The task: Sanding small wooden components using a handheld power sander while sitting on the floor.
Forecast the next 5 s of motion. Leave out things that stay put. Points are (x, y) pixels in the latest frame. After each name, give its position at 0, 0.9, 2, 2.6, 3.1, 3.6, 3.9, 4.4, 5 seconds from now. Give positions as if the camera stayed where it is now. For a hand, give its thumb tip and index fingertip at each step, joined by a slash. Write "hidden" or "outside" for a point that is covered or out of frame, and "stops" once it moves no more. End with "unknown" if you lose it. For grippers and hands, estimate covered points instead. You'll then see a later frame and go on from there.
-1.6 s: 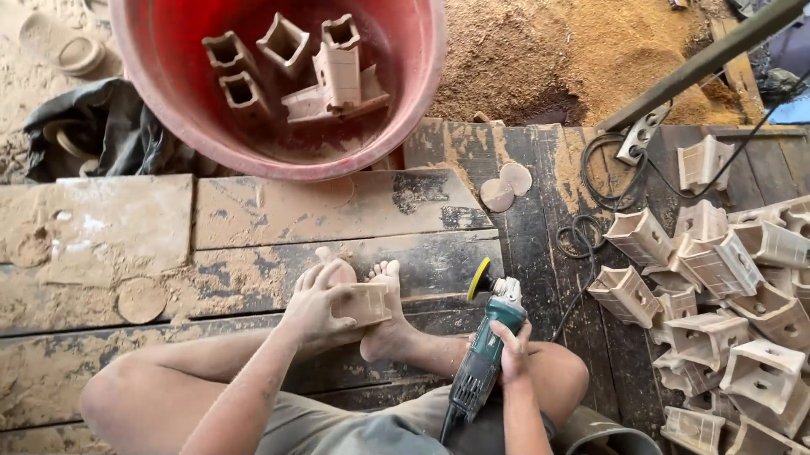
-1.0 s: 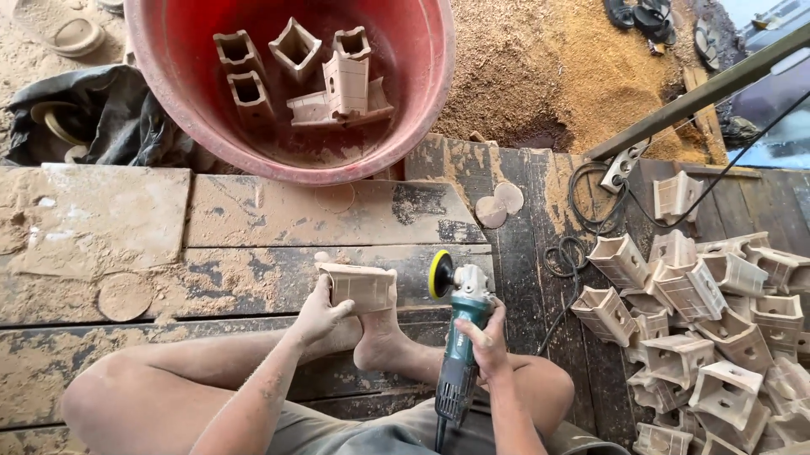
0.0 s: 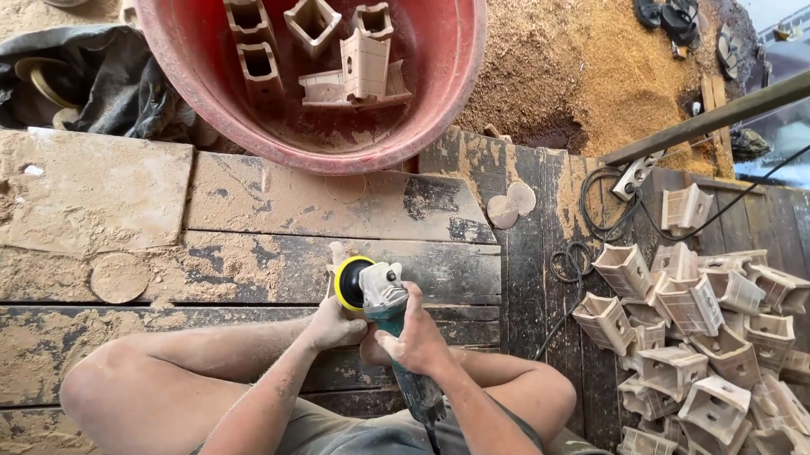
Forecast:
teal power sander with yellow disc: (399, 331) (411, 352) (423, 371) (476, 362) (453, 346) (416, 335) (453, 334) (435, 348) (439, 365)
hollow carved wooden block: (347, 293) (350, 287) (367, 298) (371, 302) (373, 286) (347, 286) (371, 293) (364, 293) (372, 300)
left hand: (358, 328)/(363, 307) (366, 328)/(357, 319) (363, 328)/(367, 319) (365, 330)/(367, 308) (368, 314)/(362, 281) (367, 324)/(370, 309) (374, 323)/(370, 311) (378, 324)/(368, 318) (373, 332)/(377, 321)
right hand: (384, 337)/(408, 285) (392, 351)/(415, 301) (410, 375)/(431, 322) (465, 354)/(500, 322) (440, 342)/(474, 302) (398, 335)/(425, 286) (435, 323)/(469, 293) (413, 341)/(441, 298) (426, 363)/(449, 311)

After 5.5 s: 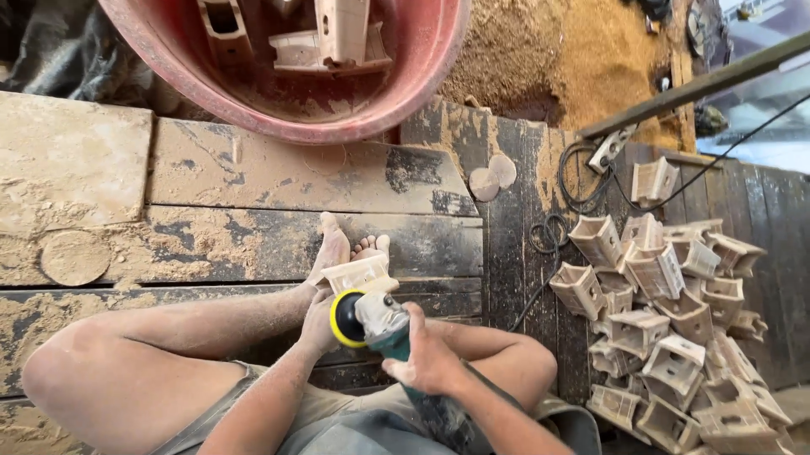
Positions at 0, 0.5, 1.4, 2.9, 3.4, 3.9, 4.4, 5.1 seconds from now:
teal power sander with yellow disc: (402, 354) (452, 339) (399, 313) (406, 341) (399, 344) (457, 329) (445, 324) (433, 309)
hollow carved wooden block: (356, 279) (356, 288) (336, 262) (353, 270) (352, 270) (354, 272) (356, 263) (347, 262)
left hand: (351, 322)/(354, 309) (344, 297)/(340, 294) (357, 299)/(350, 272) (348, 301)/(350, 292) (355, 301)/(350, 292) (351, 301)/(350, 280) (354, 289)/(346, 261) (354, 295)/(344, 282)
right hand: (394, 365)/(411, 304) (430, 332)/(469, 302) (380, 312)/(409, 263) (392, 343)/(410, 287) (390, 348)/(407, 290) (445, 320)/(475, 289) (433, 315)/(463, 278) (410, 301)/(441, 270)

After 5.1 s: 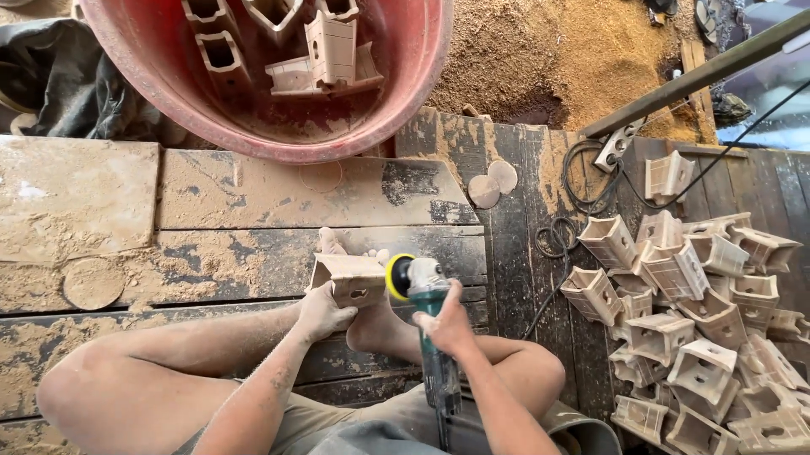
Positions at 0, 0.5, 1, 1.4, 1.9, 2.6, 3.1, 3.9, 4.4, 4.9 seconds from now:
teal power sander with yellow disc: (434, 326) (406, 345) (400, 364) (440, 338) (449, 334) (466, 337) (490, 350) (488, 320) (458, 342) (428, 307)
hollow carved wooden block: (349, 281) (340, 283) (355, 286) (356, 294) (356, 290) (393, 295) (619, 281) hidden hidden hidden
left hand: (357, 314)/(347, 302) (358, 319)/(347, 311) (357, 320)/(346, 315) (352, 322)/(355, 310) (355, 323)/(349, 306) (388, 328)/(375, 271) (613, 294)/(618, 262) (479, 296)/(491, 260) (172, 325)/(149, 297) (305, 308)/(309, 275)
right hand: (409, 319)/(442, 285) (383, 340)/(406, 292) (383, 361)/(403, 302) (426, 331)/(450, 293) (434, 331)/(457, 296) (476, 313)/(476, 304) (498, 329)/(496, 316) (495, 301)/(489, 292) (356, 272)/(337, 279) (440, 299)/(422, 289)

